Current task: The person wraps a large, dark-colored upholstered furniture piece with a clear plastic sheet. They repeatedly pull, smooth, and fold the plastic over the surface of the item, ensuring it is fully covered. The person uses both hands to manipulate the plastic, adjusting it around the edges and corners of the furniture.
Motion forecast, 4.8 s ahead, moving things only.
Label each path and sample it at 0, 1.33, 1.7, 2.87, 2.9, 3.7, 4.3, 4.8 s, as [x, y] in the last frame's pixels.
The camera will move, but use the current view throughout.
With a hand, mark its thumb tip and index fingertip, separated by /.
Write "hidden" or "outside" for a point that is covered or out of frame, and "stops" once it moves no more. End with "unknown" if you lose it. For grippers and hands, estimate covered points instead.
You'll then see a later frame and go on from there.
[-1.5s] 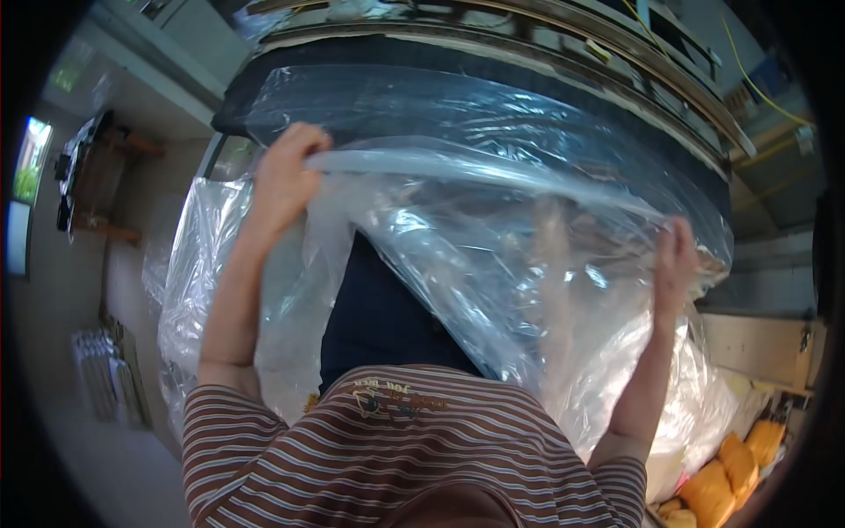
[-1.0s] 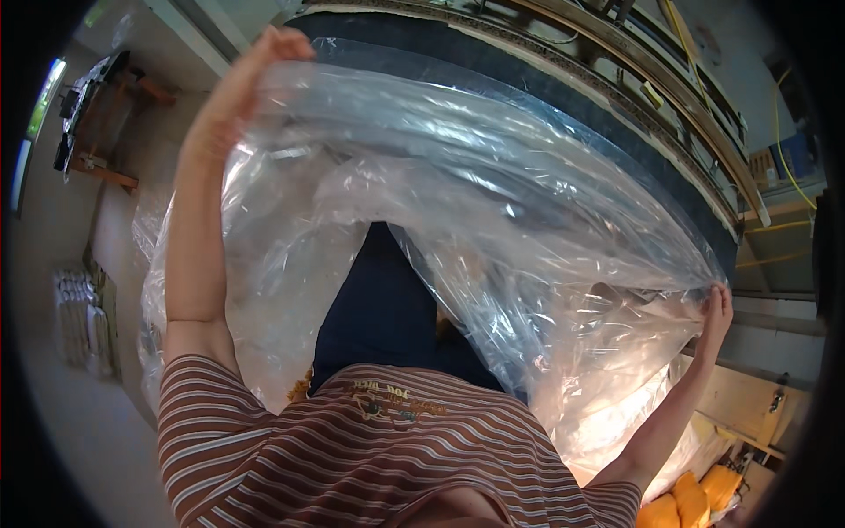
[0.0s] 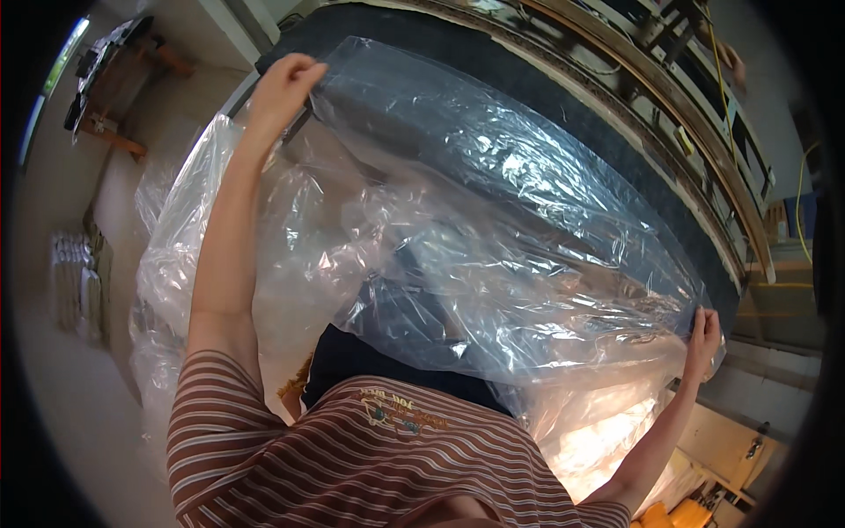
clear plastic sheet: [495, 224] [504, 224] [578, 285] [585, 243] [586, 242] [562, 221] [569, 228] [616, 275]
left hand: [322, 69]/[312, 71] [351, 30]/[344, 33] [316, 27]/[308, 23] [255, 22]/[267, 22] [270, 12]/[283, 14] outside outside [516, 21]/outside
right hand: [703, 309]/[699, 321] [688, 384]/[687, 379] [698, 378]/[694, 380] [786, 289]/[788, 286] [791, 284]/[795, 282] [733, 249]/[736, 260] [740, 256]/[738, 260] [729, 319]/[720, 333]

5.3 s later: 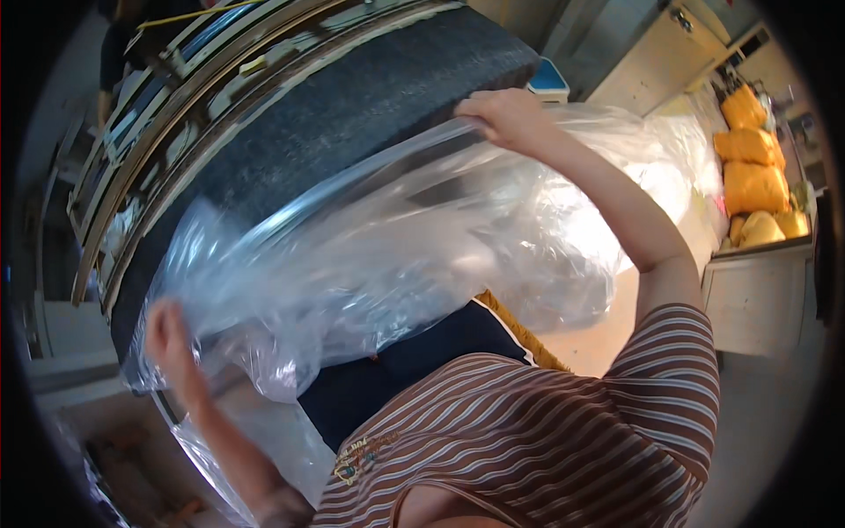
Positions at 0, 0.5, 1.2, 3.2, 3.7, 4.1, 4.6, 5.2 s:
clear plastic sheet: [350, 251] [408, 288] hidden hidden hidden hidden hidden hidden
clear plastic sheet: hidden hidden [385, 189] [282, 310] [316, 219] [326, 229] [334, 231] [338, 248]
left hand: [170, 308]/[173, 303] [110, 464]/[105, 463] [121, 367]/[123, 373] [118, 316]/[120, 316] [118, 328]/[119, 331] [119, 364]/[119, 368] [119, 368]/[117, 370] [128, 443]/[126, 440]
right hand: [478, 119]/[465, 111] [540, 223]/[539, 219] outside [573, 294]/[578, 296] outside [465, 74]/[472, 56] [454, 41]/[454, 41] [437, 52]/[440, 49]

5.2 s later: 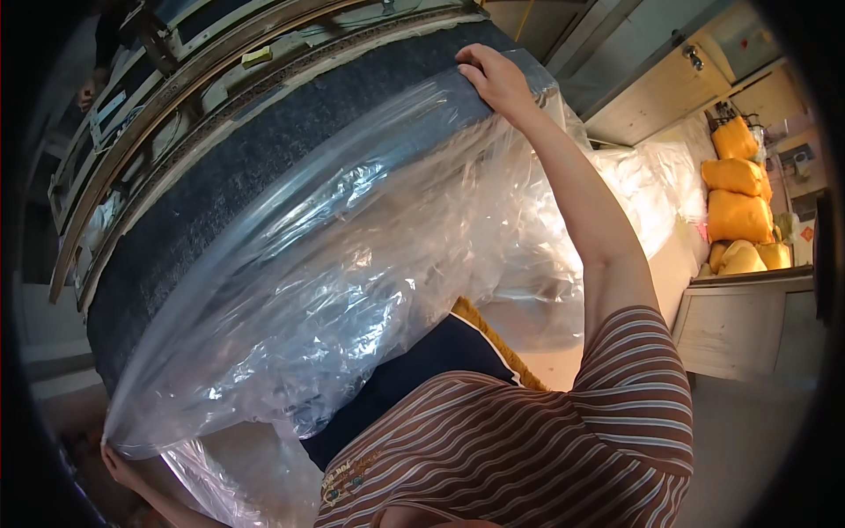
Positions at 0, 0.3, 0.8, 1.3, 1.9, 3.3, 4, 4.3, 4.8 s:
clear plastic sheet: [337, 264] [280, 242] [296, 224] [297, 221] [290, 219] hidden hidden hidden hidden
clear plastic sheet: hidden hidden hidden hidden hidden [384, 340] [412, 192] [373, 201] [273, 253]
left hand: [104, 445]/[102, 440] [79, 418]/[78, 409] [79, 320]/[79, 318] [74, 314]/[75, 319] [56, 353]/[59, 352] unknown
right hand: [463, 67]/[465, 64] outside [448, 9]/[453, 11] [455, 5]/[470, 13] [456, 31]/[467, 39] [555, 240]/[556, 239] [579, 27]/[576, 14] [476, 44]/[476, 30] [496, 27]/[504, 18]

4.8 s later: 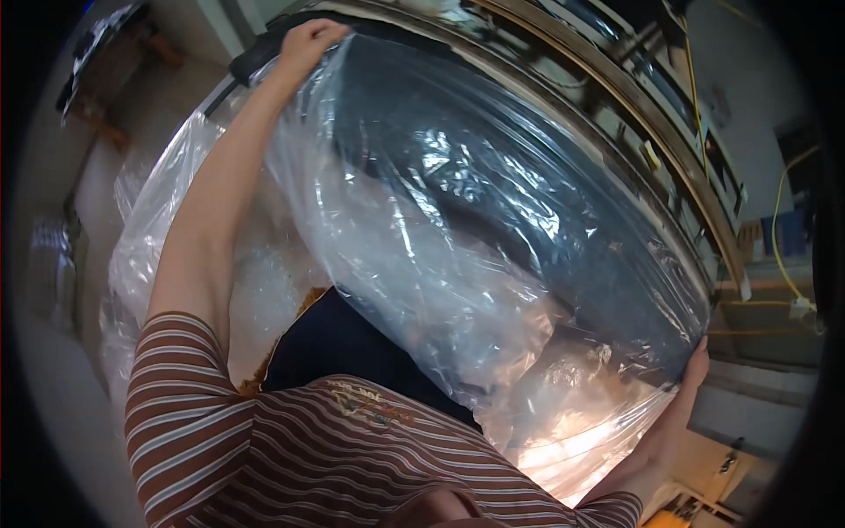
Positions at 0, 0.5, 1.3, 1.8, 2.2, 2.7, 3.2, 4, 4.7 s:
clear plastic sheet: [488, 231] [436, 242] [511, 308] [523, 300] [545, 321] [545, 297] [525, 301] [520, 282] [531, 281]
left hand: [343, 31]/[340, 32] [336, 29]/[335, 34] [343, 27]/[340, 25] [267, 34]/[265, 34] [282, 28]/[276, 29] [276, 30]/[271, 28] [285, 28]/[276, 28] stops
right hand: [706, 316]/[713, 316] [304, 114]/[299, 100] [687, 487]/[683, 496] [651, 387]/[638, 393] [736, 391]/[727, 384] [734, 381]/[734, 379] [731, 330]/[726, 324] [629, 340]/[650, 328] [684, 312]/[685, 314]

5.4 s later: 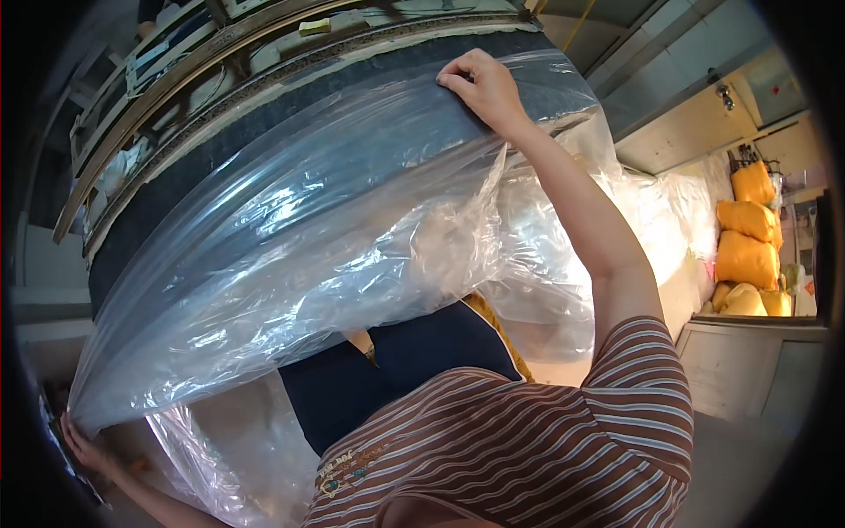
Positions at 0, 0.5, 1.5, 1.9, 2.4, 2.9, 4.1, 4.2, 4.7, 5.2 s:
clear plastic sheet: [337, 231] [345, 242] [328, 194] [325, 190] [334, 176] [317, 227] [437, 193] [435, 194] [440, 210] [456, 201]
left hand: [71, 423]/[64, 412] [125, 460]/[123, 454] [89, 241]/[91, 241] [86, 251]/[90, 251] [85, 254]/[88, 253] [72, 434]/[73, 427] [425, 118]/[428, 108] [425, 114]/[429, 105] [427, 144]/[430, 158] [437, 155]/[423, 138]
right hand: [445, 75]/[449, 73] [431, 66]/[448, 62] [488, 15]/[492, 17] [503, 9]/[515, 15] outside/[517, 5] [402, 86]/[403, 85] [482, 135]/[450, 116] [472, 133]/[449, 121] [475, 152]/[445, 126] [489, 160]/[466, 130]

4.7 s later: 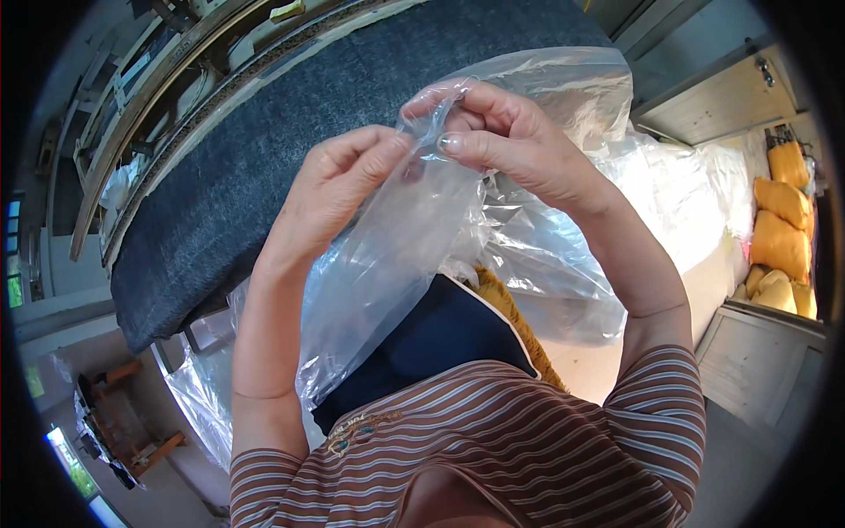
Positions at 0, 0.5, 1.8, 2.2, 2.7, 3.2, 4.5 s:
clear plastic sheet: [416, 218] [430, 210] [463, 216] [454, 220] [451, 220] [441, 229] [364, 173]
left hand: [396, 139]/[408, 151] [402, 155]/[384, 136] [449, 158]/[444, 141] [457, 163]/[445, 158] [439, 158]/[448, 181] [403, 191]/[401, 174] [261, 103]/[264, 107]
right hand: [451, 147]/[415, 114] [472, 154]/[442, 116] [496, 135]/[477, 133] [493, 147]/[462, 132] [485, 118]/[482, 80] [479, 115]/[481, 137] [356, 29]/[363, 30]

